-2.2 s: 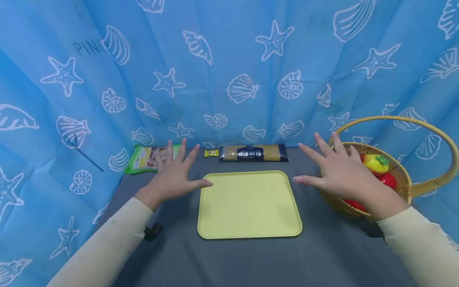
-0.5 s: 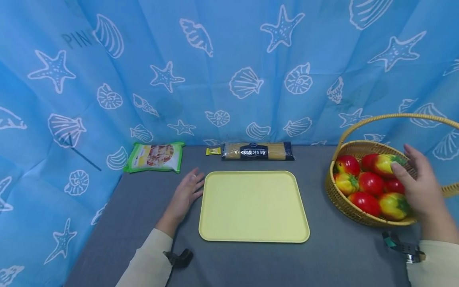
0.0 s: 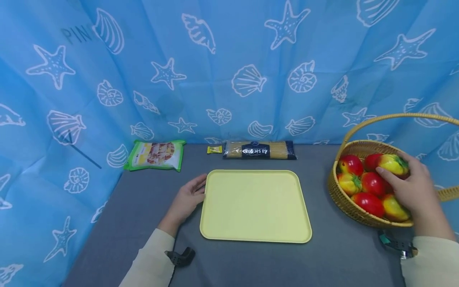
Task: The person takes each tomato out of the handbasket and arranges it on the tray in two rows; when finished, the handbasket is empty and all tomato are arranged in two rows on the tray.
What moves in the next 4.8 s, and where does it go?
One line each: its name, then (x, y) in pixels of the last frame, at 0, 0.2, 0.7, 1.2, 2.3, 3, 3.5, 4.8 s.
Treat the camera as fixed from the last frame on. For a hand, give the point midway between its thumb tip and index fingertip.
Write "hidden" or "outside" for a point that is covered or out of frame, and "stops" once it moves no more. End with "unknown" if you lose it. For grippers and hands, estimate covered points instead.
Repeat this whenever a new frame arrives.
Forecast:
yellow-red tomato: (392, 165) (393, 165) (396, 166) (393, 168) (305, 177) (257, 183) (233, 179) (217, 177)
right hand: (398, 159) (399, 160) (400, 162) (395, 166) (308, 178) (259, 184) (234, 181) (222, 174)

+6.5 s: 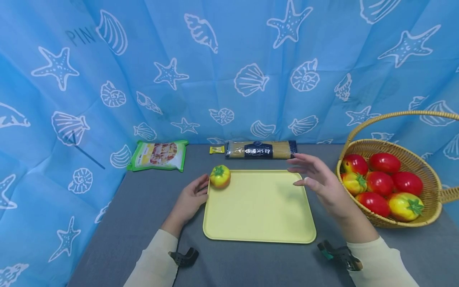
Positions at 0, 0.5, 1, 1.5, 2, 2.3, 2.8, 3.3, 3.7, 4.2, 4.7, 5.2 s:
yellow-red tomato: (354, 183) (354, 183) (354, 183) (354, 183) (354, 183) (354, 183) (354, 183) (355, 178) (358, 169) (349, 169) (326, 172) (299, 179)
right hand: (303, 167) (338, 160) (372, 154) (378, 156) (368, 164) (357, 171) (351, 182) (356, 177) (359, 168) (351, 168) (328, 172) (297, 178)

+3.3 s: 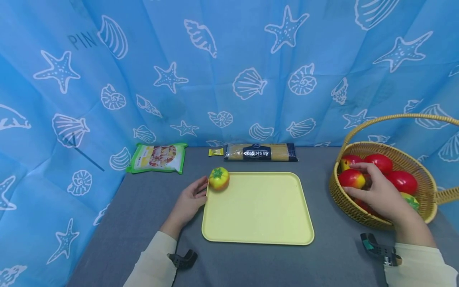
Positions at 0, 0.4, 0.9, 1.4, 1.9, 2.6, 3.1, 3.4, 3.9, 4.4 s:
yellow-red tomato: (352, 179) (355, 171) (346, 171) (323, 174) (297, 180) (267, 178) (250, 179) (245, 181) (241, 178) (239, 177)
right hand: (353, 178) (355, 170) (348, 170) (325, 173) (294, 180) (265, 178) (250, 180) (244, 182) (241, 178) (240, 176)

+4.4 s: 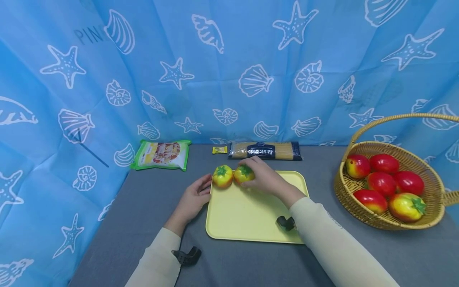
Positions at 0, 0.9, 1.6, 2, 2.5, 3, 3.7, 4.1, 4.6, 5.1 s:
yellow-red tomato: (371, 200) (371, 200) (371, 200) (371, 200) (371, 200) (371, 200) (371, 200) (366, 198) (370, 192) (375, 187)
right hand: (244, 175) (259, 162) (292, 163) (316, 168) (358, 167) (384, 170) (371, 180) (362, 187) (365, 187) (369, 184)

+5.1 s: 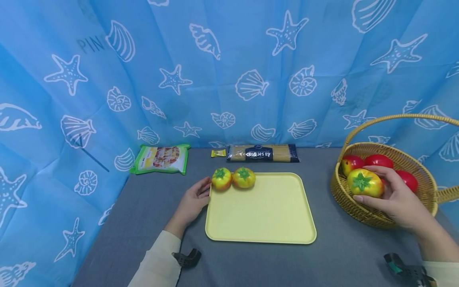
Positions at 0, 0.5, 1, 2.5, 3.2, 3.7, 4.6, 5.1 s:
yellow-red tomato: (365, 183) (350, 178) (325, 177) (275, 182) (270, 177) (266, 177) stops
right hand: (363, 183) (349, 178) (327, 177) (278, 181) (274, 178) (270, 176) (274, 171) (284, 161)

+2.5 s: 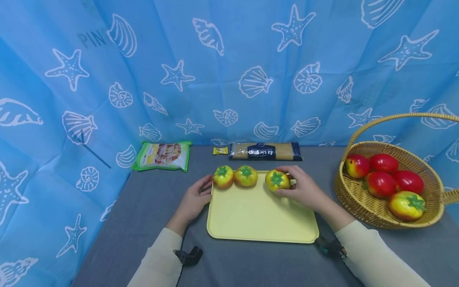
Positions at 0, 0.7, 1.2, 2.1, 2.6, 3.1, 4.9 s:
yellow-red tomato: (278, 181) (273, 176) (269, 176) stops
right hand: (281, 180) (277, 177) (273, 175) (277, 170) (287, 160) (314, 152) (380, 140)

